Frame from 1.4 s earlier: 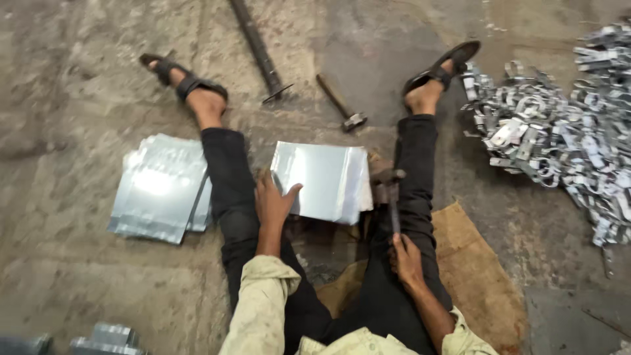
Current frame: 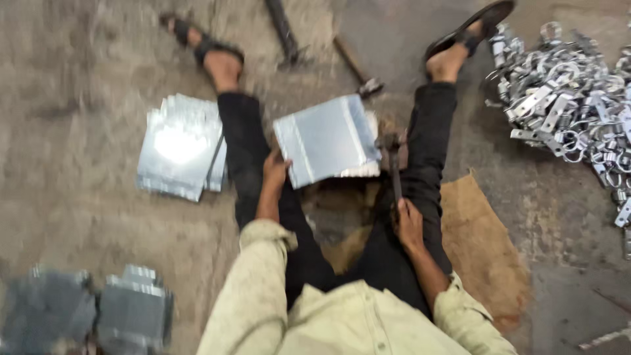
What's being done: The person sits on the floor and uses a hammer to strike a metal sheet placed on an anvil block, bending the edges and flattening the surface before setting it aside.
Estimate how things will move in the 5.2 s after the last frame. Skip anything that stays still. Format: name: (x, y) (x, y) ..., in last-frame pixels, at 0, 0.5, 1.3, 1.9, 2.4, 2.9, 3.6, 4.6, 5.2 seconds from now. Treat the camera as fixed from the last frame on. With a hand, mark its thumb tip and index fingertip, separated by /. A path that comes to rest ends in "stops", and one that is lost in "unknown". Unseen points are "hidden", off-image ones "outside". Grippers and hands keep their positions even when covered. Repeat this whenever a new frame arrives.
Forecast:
shiny metal sheet: (326, 141) (344, 158) (338, 157) (336, 152) (334, 148) (336, 145) (334, 143) (326, 135) (326, 134)
dark-handled hammer: (395, 175) (406, 185) (383, 150) (376, 152) (496, 163) (550, 146) (564, 175) (396, 126) (397, 145)
left hand: (291, 161)/(284, 146) (312, 159)/(298, 145) (318, 159)/(293, 159) (315, 156)/(290, 152) (312, 151)/(292, 154) (312, 145)/(293, 149) (308, 141)/(290, 141) (307, 129)/(281, 136) (304, 125)/(278, 132)
right hand: (403, 205)/(395, 215) (408, 214)/(405, 220) (398, 165)/(402, 173) (390, 175)/(390, 179) (441, 173)/(427, 168) (481, 177)/(455, 174) (464, 191)/(447, 181) (409, 172)/(407, 179) (410, 186)/(410, 188)

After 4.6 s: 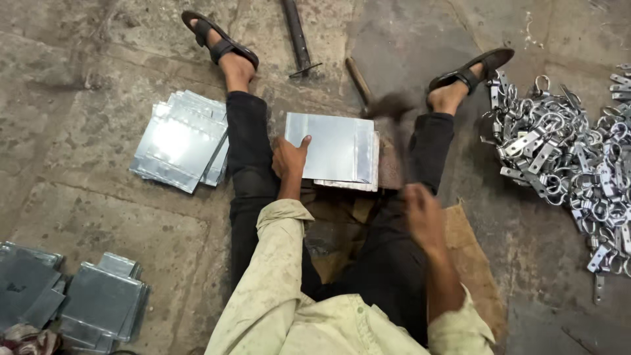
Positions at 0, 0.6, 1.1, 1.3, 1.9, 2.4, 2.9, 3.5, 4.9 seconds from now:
shiny metal sheet: (329, 148) (329, 147) (329, 144) (329, 148) (327, 147) (327, 143) (326, 157) (331, 171) (332, 165)
dark-handled hammer: (401, 146) (399, 164) (391, 176) (491, 166) (416, 182) (389, 196) (416, 170) (386, 171) (388, 159)
left hand: (311, 140)/(284, 144) (309, 136)/(282, 140) (308, 134)/(282, 139) (308, 136)/(283, 142) (305, 135)/(282, 141) (304, 132)/(283, 140) (302, 148)/(277, 143) (305, 158)/(279, 147) (304, 150)/(283, 143)
right hand: (411, 190)/(407, 198) (409, 205)/(408, 207) (399, 210)/(393, 218) (482, 222)/(458, 227) (411, 226)/(404, 227) (386, 230)/(389, 228) (400, 211)/(398, 209) (396, 196)/(393, 203) (400, 183)/(396, 190)

